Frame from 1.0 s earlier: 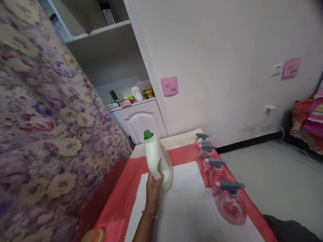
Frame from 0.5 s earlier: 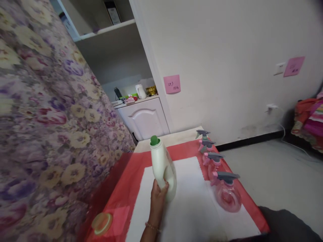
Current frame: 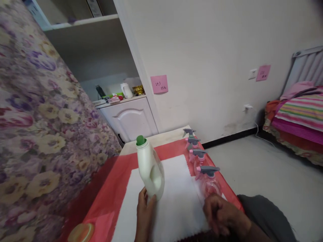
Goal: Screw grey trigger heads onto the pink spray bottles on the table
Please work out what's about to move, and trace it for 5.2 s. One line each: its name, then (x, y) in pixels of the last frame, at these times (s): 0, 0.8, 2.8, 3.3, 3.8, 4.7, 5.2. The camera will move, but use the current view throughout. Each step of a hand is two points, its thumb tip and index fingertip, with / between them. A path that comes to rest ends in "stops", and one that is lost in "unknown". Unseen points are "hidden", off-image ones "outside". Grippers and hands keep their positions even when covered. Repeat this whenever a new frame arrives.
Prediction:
round pink spray bottle: (210, 188) (210, 187) (183, 208) (184, 209) (204, 197) (208, 200) (208, 200)
grey trigger head with pink nozzle: (208, 171) (208, 170) (175, 191) (175, 192) (195, 181) (207, 175) (207, 175)
left hand: (154, 193)/(148, 186) (154, 201)/(148, 192) (179, 198)/(177, 189) (179, 199)/(176, 190) unknown
right hand: (215, 218)/(211, 224) (209, 196)/(211, 174) unknown

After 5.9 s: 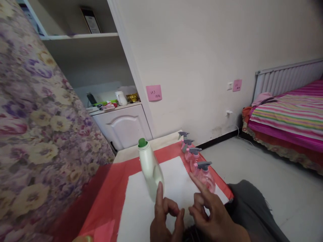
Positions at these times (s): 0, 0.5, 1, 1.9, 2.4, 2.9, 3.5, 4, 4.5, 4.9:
round pink spray bottle: (206, 182) (206, 182) (206, 182) (206, 183) (181, 195) (179, 196) (182, 197) (184, 198) stops
grey trigger head with pink nozzle: (203, 165) (203, 165) (203, 165) (201, 170) (176, 180) (171, 184) (172, 187) stops
left hand: (179, 207)/(157, 184) (174, 198)/(153, 179) (178, 199)/(161, 180) (207, 198)/(198, 178) (184, 200)/(171, 189) (176, 192)/(172, 181) (178, 189)/(176, 186) (181, 188)/(180, 189) stops
right hand: (190, 208)/(188, 176) (195, 191)/(194, 162) (197, 189)/(195, 165) (206, 190)/(206, 173) (182, 197)/(184, 183) (179, 210)/(176, 184) (179, 208)/(180, 187) (182, 201)/(184, 189) stops

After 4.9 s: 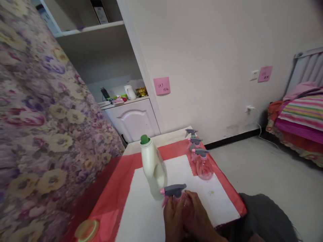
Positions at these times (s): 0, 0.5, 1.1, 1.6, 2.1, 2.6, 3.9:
grey trigger head with pink nozzle: (174, 190) (174, 189) (174, 190) (173, 190) (173, 190) (174, 190) (129, 196)
left hand: (183, 196)/(181, 195) (183, 197)/(182, 193) (182, 196)/(181, 194) (182, 197)/(181, 193) (181, 197)/(182, 194) (182, 196)/(183, 196) (146, 197)/(148, 186)
right hand: (182, 208)/(186, 194) (181, 213)/(186, 193) (182, 211)/(186, 193) (181, 212)/(186, 193) (181, 214)/(184, 192) (182, 215)/(185, 192) (184, 220)/(186, 193)

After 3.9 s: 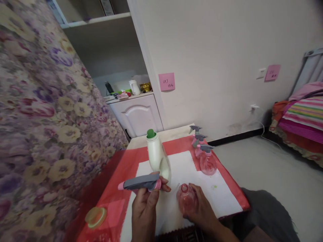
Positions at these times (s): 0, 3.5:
round pink spray bottle: (187, 200) (161, 128)
right hand: (188, 210)/(190, 185) (172, 133)/(158, 120)

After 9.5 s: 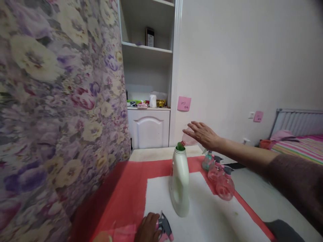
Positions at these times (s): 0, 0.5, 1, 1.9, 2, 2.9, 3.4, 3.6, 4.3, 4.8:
round pink spray bottle: (191, 138) (187, 139) (187, 141) (212, 203) (211, 206) (211, 217) (210, 217) (209, 216) (213, 217) (214, 217)
grey trigger head with pink nozzle: hidden hidden (165, 225) (165, 223) (166, 222) (190, 189) (208, 165) (207, 164) (211, 192) (212, 197)
right hand: (196, 136)/(184, 131) (190, 140)/(178, 136) (193, 145)/(181, 139) (214, 214)/(210, 191) (214, 218)/(210, 193) (215, 236)/(212, 203) stops

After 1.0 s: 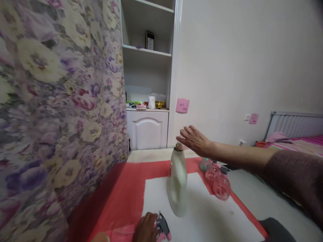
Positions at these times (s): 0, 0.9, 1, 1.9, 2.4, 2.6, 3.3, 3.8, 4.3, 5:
round pink spray bottle: (185, 142) (209, 203) (208, 205) (208, 217) (207, 216) (207, 215) (210, 216) (211, 216) (213, 215) (226, 211)
grey trigger head with pink nozzle: (163, 225) (163, 223) (164, 223) (188, 189) (205, 164) (204, 164) (208, 191) (209, 197) stops
left hand: (155, 228)/(159, 218) (158, 221)/(160, 217) (159, 221)/(160, 217) unknown
right hand: (191, 145)/(180, 140) (211, 213)/(208, 191) (211, 217)/(208, 193) (212, 235)/(209, 203) (211, 235)/(208, 202) (210, 234)/(208, 202) (210, 233)/(209, 202) (212, 233)/(210, 202) (215, 233)/(210, 200) (223, 201)/(207, 190)

